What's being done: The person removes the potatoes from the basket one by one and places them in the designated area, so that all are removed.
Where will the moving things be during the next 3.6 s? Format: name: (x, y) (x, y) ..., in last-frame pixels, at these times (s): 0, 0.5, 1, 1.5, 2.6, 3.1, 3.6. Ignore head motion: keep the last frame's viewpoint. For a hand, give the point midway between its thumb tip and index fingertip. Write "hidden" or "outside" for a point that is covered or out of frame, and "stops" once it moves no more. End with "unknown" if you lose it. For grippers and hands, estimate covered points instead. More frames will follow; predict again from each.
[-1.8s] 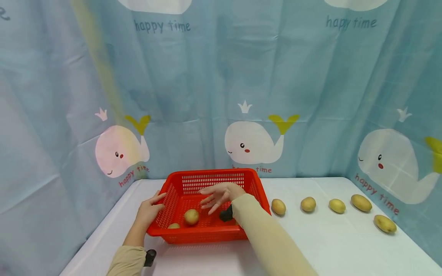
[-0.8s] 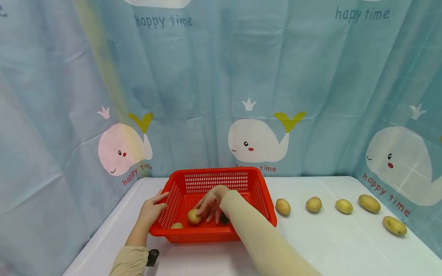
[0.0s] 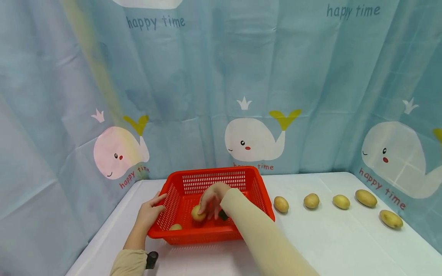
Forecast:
yellow potato: (199, 213) (213, 190) (232, 178) (254, 175) (285, 181) (304, 183) (322, 188)
right hand: (194, 214) (207, 193) (226, 179) (249, 175) (282, 180) (300, 182) (318, 189)

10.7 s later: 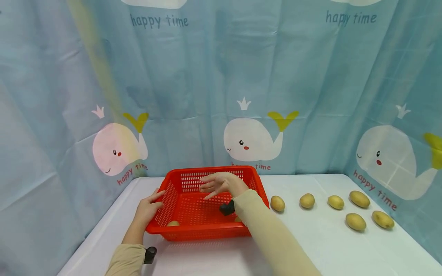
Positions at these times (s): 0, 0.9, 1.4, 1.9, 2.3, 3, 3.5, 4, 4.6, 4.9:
yellow potato: (173, 225) (173, 225) (173, 225) (174, 224) (175, 224) (187, 209) (208, 193) (233, 182) (260, 181) (275, 184)
right hand: (197, 181) (169, 210) (165, 219) (166, 227) (169, 229) (182, 208) (203, 192) (229, 181) (258, 179) (273, 183)

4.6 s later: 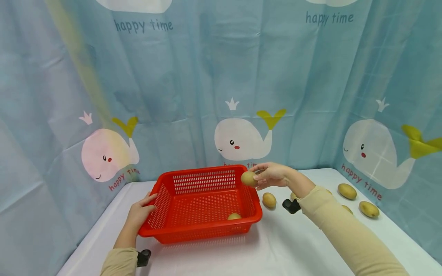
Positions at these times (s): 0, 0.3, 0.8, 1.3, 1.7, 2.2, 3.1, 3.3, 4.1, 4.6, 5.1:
yellow potato: (249, 179) (264, 181) (283, 185) (302, 194) (308, 205) (311, 212) (313, 212) (313, 212) (312, 215) stops
right hand: (247, 177) (262, 180) (281, 183) (299, 193) (307, 205) (309, 211) (315, 213) (316, 214) (311, 215) (309, 194) (268, 169)

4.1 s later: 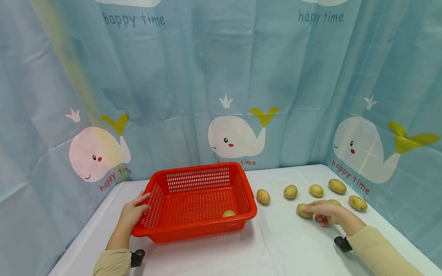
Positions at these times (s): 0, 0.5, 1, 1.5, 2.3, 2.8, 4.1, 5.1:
yellow potato: (229, 215) (229, 215) (229, 215) (229, 215) (229, 215) (225, 217) (221, 218) (216, 201)
right hand: (304, 210) (302, 190) (262, 167) (216, 173) (216, 209) (210, 211) (214, 219) (209, 201)

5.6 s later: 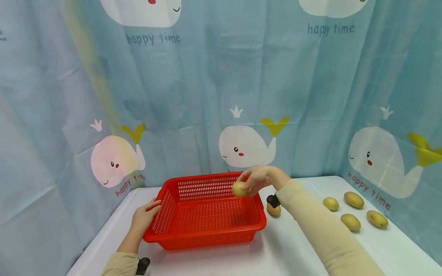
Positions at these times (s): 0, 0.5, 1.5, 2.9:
yellow potato: (240, 189) (256, 192) (282, 217) (286, 226)
left hand: (153, 205) (150, 207) (147, 213) (129, 218)
right hand: (234, 188) (253, 191) (279, 217) (282, 226)

